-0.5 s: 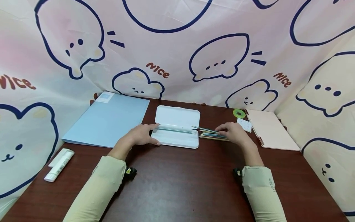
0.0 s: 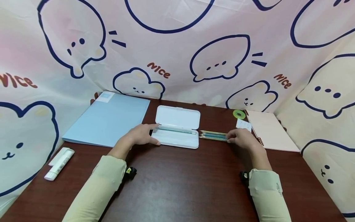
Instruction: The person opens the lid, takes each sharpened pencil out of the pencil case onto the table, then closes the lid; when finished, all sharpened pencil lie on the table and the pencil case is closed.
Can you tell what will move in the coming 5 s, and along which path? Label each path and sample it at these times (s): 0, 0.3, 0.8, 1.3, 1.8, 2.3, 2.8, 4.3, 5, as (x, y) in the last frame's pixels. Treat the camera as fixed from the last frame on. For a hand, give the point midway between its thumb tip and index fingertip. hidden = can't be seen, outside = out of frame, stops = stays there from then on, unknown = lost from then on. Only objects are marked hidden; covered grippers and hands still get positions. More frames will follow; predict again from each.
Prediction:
pale teal sharpened pencil: (175, 130) (175, 130) (175, 130) (175, 130) (174, 129) (172, 136) (171, 134) (218, 140) (217, 139)
right hand: (224, 140) (222, 141) (221, 140) (196, 130) (179, 131) (177, 138) (178, 135) (222, 143) (219, 141)

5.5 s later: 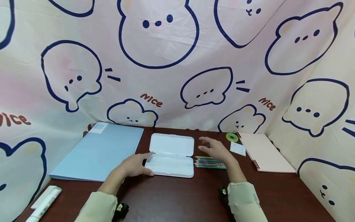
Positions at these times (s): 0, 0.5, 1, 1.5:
white plastic pencil case: (171, 155) (171, 155) (170, 164) (169, 165)
left hand: (150, 163) (147, 157) (147, 157) (152, 162)
right hand: (195, 144) (188, 136) (183, 158) (180, 165)

